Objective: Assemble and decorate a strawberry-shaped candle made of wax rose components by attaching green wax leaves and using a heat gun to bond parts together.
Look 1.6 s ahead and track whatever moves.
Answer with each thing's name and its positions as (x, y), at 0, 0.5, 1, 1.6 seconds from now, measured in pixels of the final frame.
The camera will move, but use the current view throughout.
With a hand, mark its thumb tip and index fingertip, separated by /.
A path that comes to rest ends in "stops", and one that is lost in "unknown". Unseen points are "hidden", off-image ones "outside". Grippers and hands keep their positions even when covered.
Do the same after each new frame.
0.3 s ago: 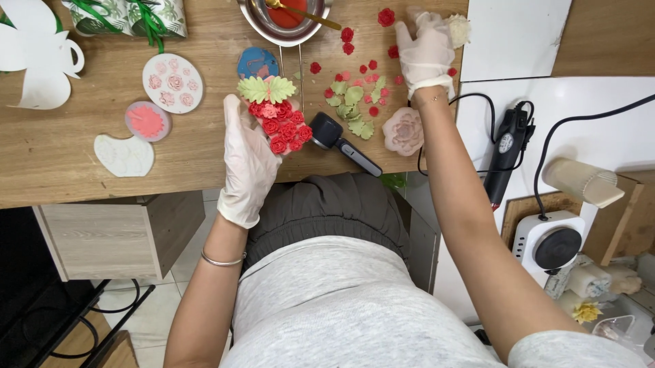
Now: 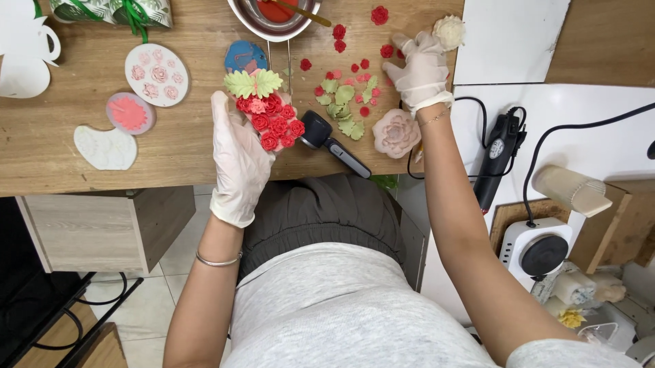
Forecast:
large red wax rose: (380, 15) (358, 16) (291, 120) (287, 136)
left hand: (210, 95)/(262, 79) (206, 90)/(256, 67) (213, 87)/(257, 61) (249, 100)/(266, 74)
right hand: (387, 62)/(397, 36) (352, 22)/(367, 7) (273, 118)/(281, 100) (266, 126)/(277, 105)

